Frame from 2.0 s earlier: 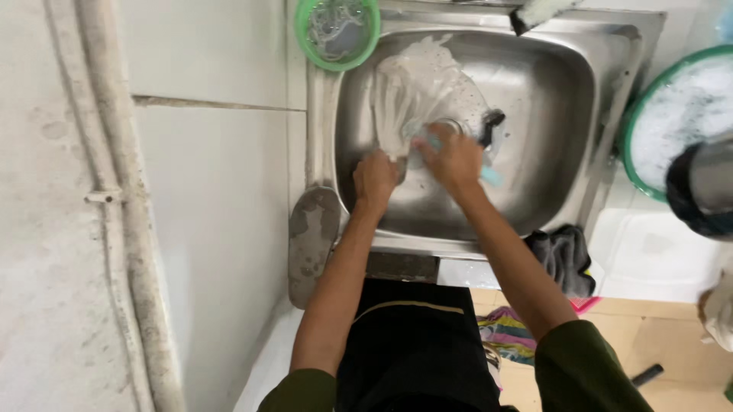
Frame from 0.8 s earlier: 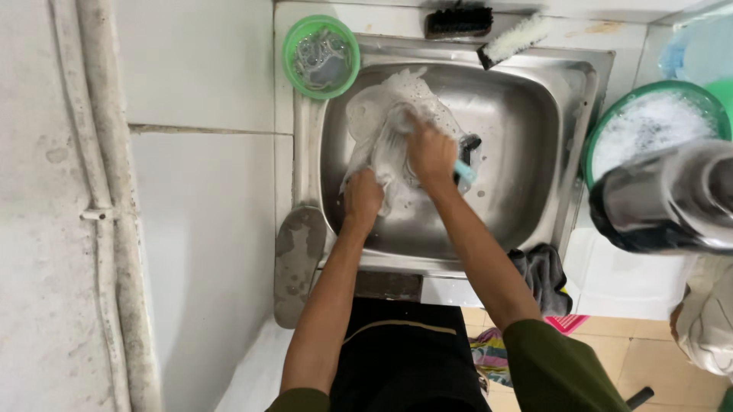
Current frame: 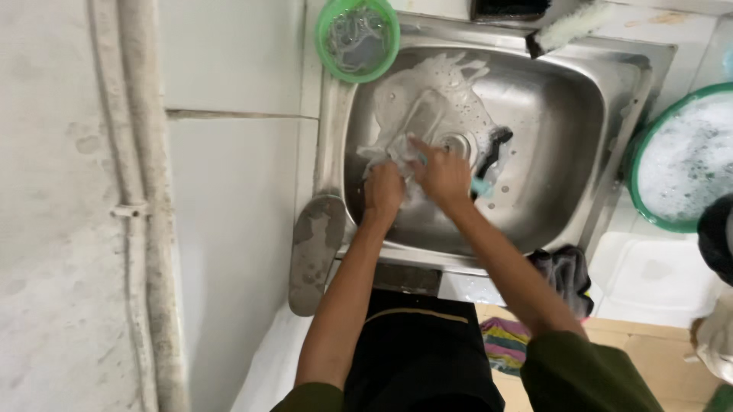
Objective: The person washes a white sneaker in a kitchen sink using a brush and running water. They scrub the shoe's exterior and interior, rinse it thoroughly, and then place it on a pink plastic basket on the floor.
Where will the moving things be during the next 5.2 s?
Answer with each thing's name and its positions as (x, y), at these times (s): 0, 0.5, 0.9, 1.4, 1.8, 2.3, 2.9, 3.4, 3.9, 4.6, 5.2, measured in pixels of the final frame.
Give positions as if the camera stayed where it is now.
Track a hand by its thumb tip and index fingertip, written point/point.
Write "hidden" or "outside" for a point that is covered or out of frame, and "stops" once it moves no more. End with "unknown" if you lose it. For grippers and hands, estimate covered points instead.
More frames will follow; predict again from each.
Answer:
white shoe insole: (412, 137) (413, 141) (415, 146) (400, 169) (396, 181) (391, 183) (388, 181) (391, 184) (388, 182) (393, 173) (405, 162)
light blue scrub brush: (449, 171) (472, 132) (467, 167) (491, 209) (491, 209) (491, 209) (488, 198) (506, 241) (506, 243) (513, 218) (624, 101)
left hand: (401, 179)/(397, 180) (403, 173)/(396, 172) (412, 169)/(403, 180) (425, 208)/(405, 173) (427, 199)/(408, 172) (417, 206)/(399, 174) (403, 203)/(391, 177) (408, 201)/(395, 176) (405, 199)/(388, 174) (411, 190)/(388, 164) (422, 174)/(404, 163)
right hand: (414, 168)/(412, 145) (440, 117)/(446, 92) (444, 170)/(456, 148) (505, 155)/(501, 136) (609, 52)/outside (590, 65)/outside (466, 193)/(464, 164) (491, 171)/(476, 184) (493, 188)/(471, 183) (470, 233)/(484, 205) (603, 41)/(596, 30)

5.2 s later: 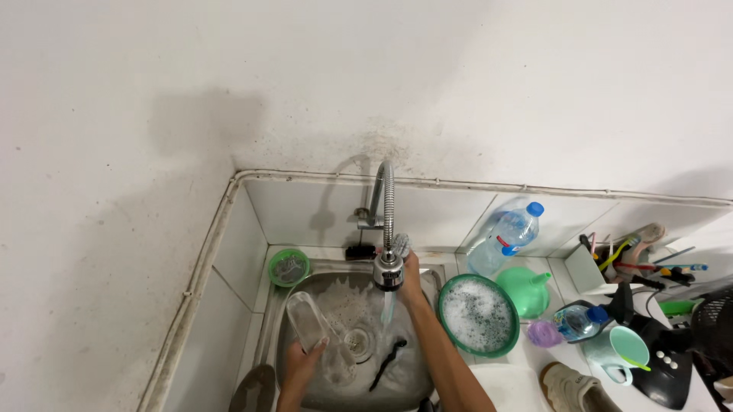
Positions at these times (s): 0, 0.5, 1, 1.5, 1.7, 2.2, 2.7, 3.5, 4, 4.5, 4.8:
white shoe insole: (320, 338) (320, 340) (335, 351) (326, 354) (330, 361) (331, 352) (330, 348) (331, 345) (332, 341) stops
light blue scrub brush: (395, 275) (399, 231) (473, 334) (454, 336) (356, 343) (350, 357) (347, 352) (353, 337) (360, 324) (365, 332) (366, 324)
left hand: (329, 341)/(320, 343) (333, 345)/(325, 343) (341, 348)/(332, 363) (328, 359)/(318, 361) (328, 363)/(322, 367) (328, 363)/(324, 366) (325, 353)/(324, 362) (329, 356)/(325, 358) (328, 357)/(326, 360) (327, 356)/(323, 359) (336, 342)/(329, 353)
right hand: (382, 257)/(379, 254) (387, 228)/(387, 213) (447, 304)/(460, 299) (433, 322)/(434, 308) (327, 339)/(329, 328) (327, 353)/(329, 343) (325, 347)/(326, 337) (327, 323)/(336, 321) (338, 313)/(345, 307) (336, 325)/(344, 318) (342, 316)/(347, 308)

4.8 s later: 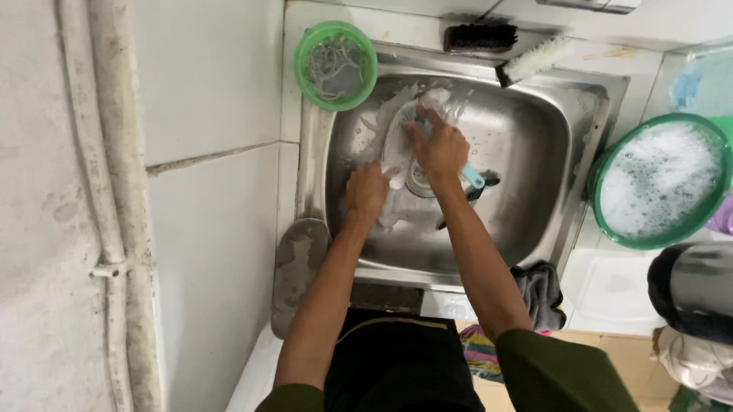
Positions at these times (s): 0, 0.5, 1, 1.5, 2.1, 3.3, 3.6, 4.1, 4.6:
white shoe insole: (396, 158) (394, 155) (392, 162) (407, 181) (399, 169) (392, 153) (394, 154) (392, 158) (399, 157)
light blue scrub brush: (448, 149) (434, 173) (428, 167) (459, 181) (450, 195) (449, 138) (448, 135) (435, 158) (419, 189)
left hand: (401, 169)/(387, 175) (397, 171)/(382, 175) (395, 173)/(383, 179) (419, 213)/(411, 222) (399, 188)/(383, 185) (396, 173)/(378, 186) (388, 190)/(379, 189) (391, 186)/(378, 192) (392, 190)/(381, 196)
right hand: (411, 130)/(420, 117) (404, 158)/(413, 147) (389, 145)/(402, 135) (422, 166)/(431, 150) (422, 173)/(432, 156) (408, 123)/(413, 111) (410, 124)/(414, 105) (395, 153)/(403, 140) (388, 187)/(391, 171)

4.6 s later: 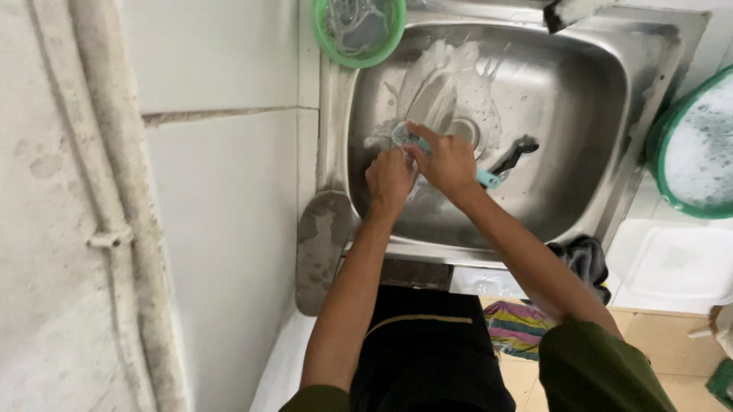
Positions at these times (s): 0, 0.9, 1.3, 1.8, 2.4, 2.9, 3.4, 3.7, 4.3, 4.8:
light blue scrub brush: (446, 158) (460, 138) (484, 108) (476, 132) (463, 157) (475, 120) (474, 146) (493, 150) (493, 114) (453, 151)
left hand: (416, 161)/(404, 167) (414, 152)/(400, 162) (414, 150)/(402, 160) (415, 156)/(405, 161) (409, 154)/(398, 145) (409, 149)/(400, 148) (407, 156)/(397, 156) (407, 162)/(398, 161) stops
right hand: (412, 157)/(415, 139) (413, 136)/(415, 122) (445, 94)/(452, 75) (431, 122)/(441, 110) (430, 145)/(437, 133) (437, 99)/(450, 87) (435, 141)/(440, 128) (465, 133)/(476, 119) (454, 103)/(466, 88) (410, 142)/(418, 126)

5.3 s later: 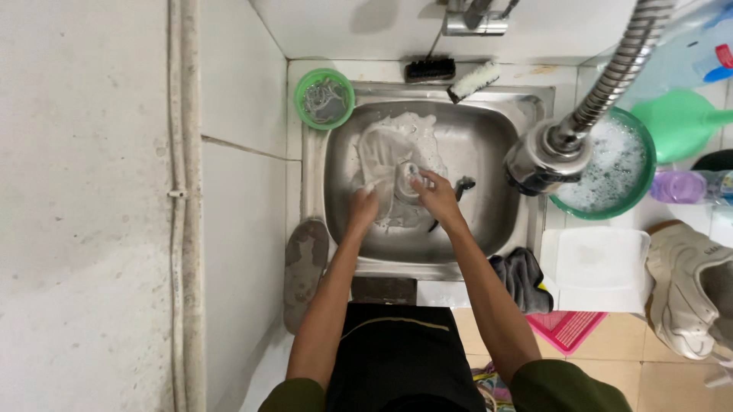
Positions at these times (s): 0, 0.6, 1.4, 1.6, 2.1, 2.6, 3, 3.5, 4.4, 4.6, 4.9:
white shoe insole: (381, 174) (384, 177) (389, 174) (385, 181) (402, 175) (397, 165) (395, 165) (397, 162) (402, 165) (397, 169) (395, 169)
light blue scrub brush: (434, 192) (438, 167) (427, 184) (428, 185) (425, 205) (401, 212) (409, 209) (412, 204) (452, 156) (421, 200) (446, 174)
left hand: (381, 190)/(380, 194) (385, 193)/(374, 181) (376, 197)/(371, 196) (375, 201)/(369, 200) (374, 172)/(372, 150) (375, 208)/(367, 200) (365, 207)/(362, 203) (365, 203)/(363, 206) (379, 215)/(363, 209) (380, 217)/(364, 200) (393, 211)/(379, 203)
right hand: (408, 181)/(418, 175) (409, 168)/(409, 137) (393, 168)/(401, 159) (397, 171)/(401, 159) (401, 195)/(406, 182) (376, 203)/(379, 184) (382, 212)/(377, 198) (385, 208)/(381, 192) (422, 142)/(427, 125) (391, 191)/(395, 177) (424, 160)/(428, 142)

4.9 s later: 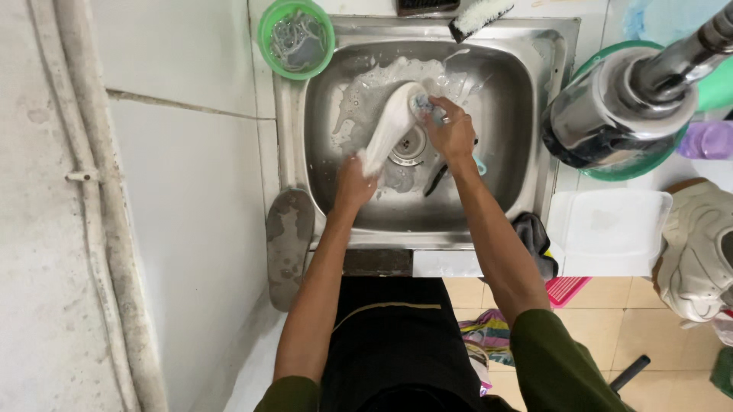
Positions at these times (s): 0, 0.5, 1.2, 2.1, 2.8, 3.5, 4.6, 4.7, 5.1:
white shoe insole: (389, 129) (386, 132) (382, 122) (379, 145) (373, 154) (409, 163) (414, 153) (412, 160) (403, 148)
light blue scrub brush: (448, 134) (405, 152) (408, 162) (424, 162) (437, 129) (456, 175) stops
left hand: (388, 177)/(373, 169) (378, 177)/(366, 171) (364, 150)/(369, 147) (364, 158)/(372, 160) (378, 178)/(365, 180) (430, 191)/(407, 172) (432, 170)/(407, 161) (421, 163)/(425, 174) (420, 177)/(413, 174)
right hand: (423, 117)/(426, 97) (371, 157)/(372, 141) (376, 159)/(374, 140) (388, 147)/(393, 132) (402, 114)/(408, 104) outside (436, 156)/(420, 160) (444, 154)/(433, 154) (439, 146)/(430, 144)

